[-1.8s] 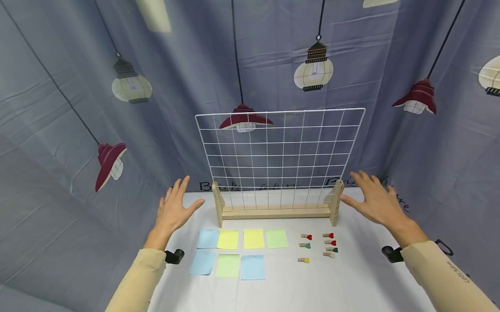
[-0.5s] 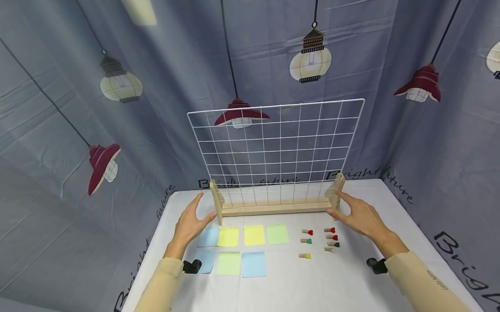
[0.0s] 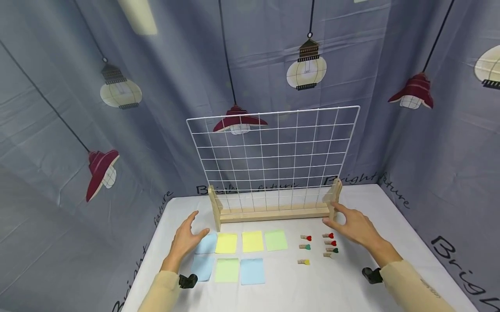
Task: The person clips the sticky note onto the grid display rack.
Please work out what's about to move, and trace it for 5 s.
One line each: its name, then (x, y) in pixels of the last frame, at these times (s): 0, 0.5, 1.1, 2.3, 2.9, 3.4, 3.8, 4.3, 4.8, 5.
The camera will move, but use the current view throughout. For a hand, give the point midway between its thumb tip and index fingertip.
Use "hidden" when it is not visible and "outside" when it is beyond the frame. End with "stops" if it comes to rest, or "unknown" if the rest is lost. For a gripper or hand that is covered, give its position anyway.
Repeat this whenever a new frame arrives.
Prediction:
light blue sticky note: (207, 244) (207, 244) (207, 244) (206, 242) (203, 234) (206, 226) (208, 221) (213, 217) stops
left hand: (208, 220) (207, 226) (207, 232) (203, 238) (199, 229) (201, 220) (204, 216) (209, 211) stops
right hand: (334, 212) (335, 217) (332, 218) (331, 222) (334, 225) (338, 229) (338, 231) (338, 232) stops

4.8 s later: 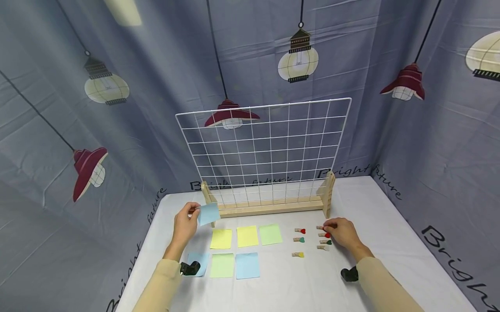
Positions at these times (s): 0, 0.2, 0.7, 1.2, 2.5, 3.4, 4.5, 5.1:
light blue sticky note: (209, 214) (210, 214) (212, 213) (214, 214) (221, 193) (226, 175) (228, 168) (228, 162)
wooden clip with red heart: (322, 228) (322, 227) (325, 221) (323, 211) (301, 189) (272, 180) (251, 161) (241, 153)
left hand: (205, 208) (206, 208) (208, 207) (211, 207) (217, 183) (220, 167) (223, 158) (222, 152)
right hand: (331, 227) (332, 228) (335, 223) (331, 211) (308, 187) (280, 175) (257, 160) (247, 151)

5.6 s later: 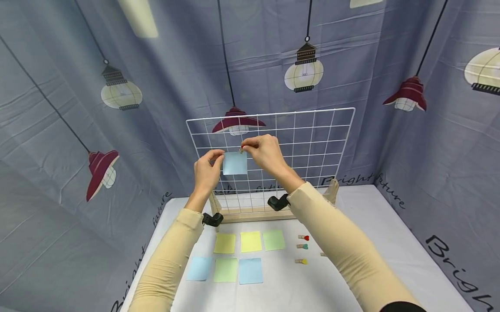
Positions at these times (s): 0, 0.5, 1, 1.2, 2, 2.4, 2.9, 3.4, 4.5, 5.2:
right hand: (247, 147) (243, 144) (240, 142) (240, 142) (239, 142) (239, 142) (239, 141) (238, 140) (243, 142) (259, 151)

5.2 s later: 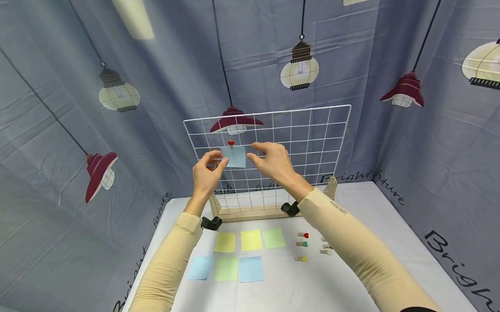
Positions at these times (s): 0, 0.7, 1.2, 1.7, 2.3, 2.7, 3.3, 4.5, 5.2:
left hand: (231, 156) (233, 169) (233, 177) (228, 182) (222, 189) (218, 197) (214, 219) (202, 256) (200, 260)
right hand: (255, 150) (276, 162) (294, 170) (303, 174) (314, 177) (316, 179) (315, 181) (320, 184) (322, 189)

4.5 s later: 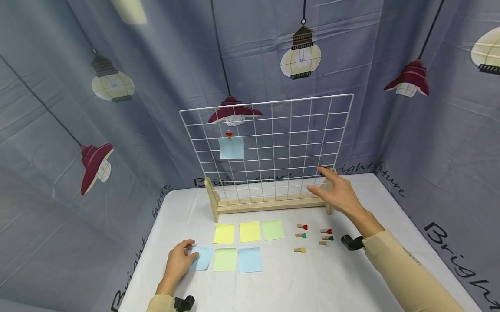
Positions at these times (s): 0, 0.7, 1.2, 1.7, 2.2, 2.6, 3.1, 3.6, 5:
light blue sticky note: (202, 259) (202, 259) (196, 250) (200, 239) (212, 226) (221, 217) (227, 212) (235, 208) (242, 208)
left hand: (201, 249) (199, 252) (192, 244) (196, 233) (210, 220) (218, 212) (225, 206) (232, 203) (240, 202)
right hand: (320, 177) (323, 182) (325, 185) (327, 188) (328, 191) (331, 193) (331, 197) (330, 203) (335, 221)

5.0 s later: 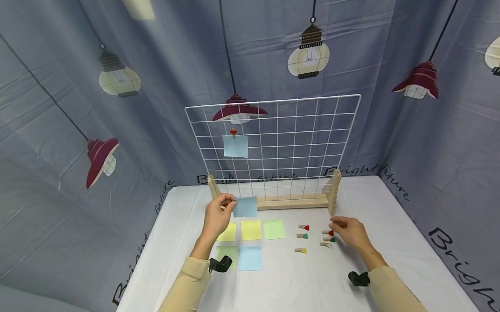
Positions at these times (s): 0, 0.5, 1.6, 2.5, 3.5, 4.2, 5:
light blue sticky note: (245, 207) (246, 206) (247, 207) (247, 206) (250, 201) (255, 194) (262, 178)
wooden clip with red heart: (328, 232) (328, 232) (330, 229) (329, 217) (318, 200) (303, 189) (292, 173)
left hand: (242, 201) (243, 200) (244, 201) (244, 199) (248, 194) (252, 187) (259, 172)
right hand: (338, 223) (339, 228) (340, 228) (336, 217) (324, 198) (310, 186) (300, 170)

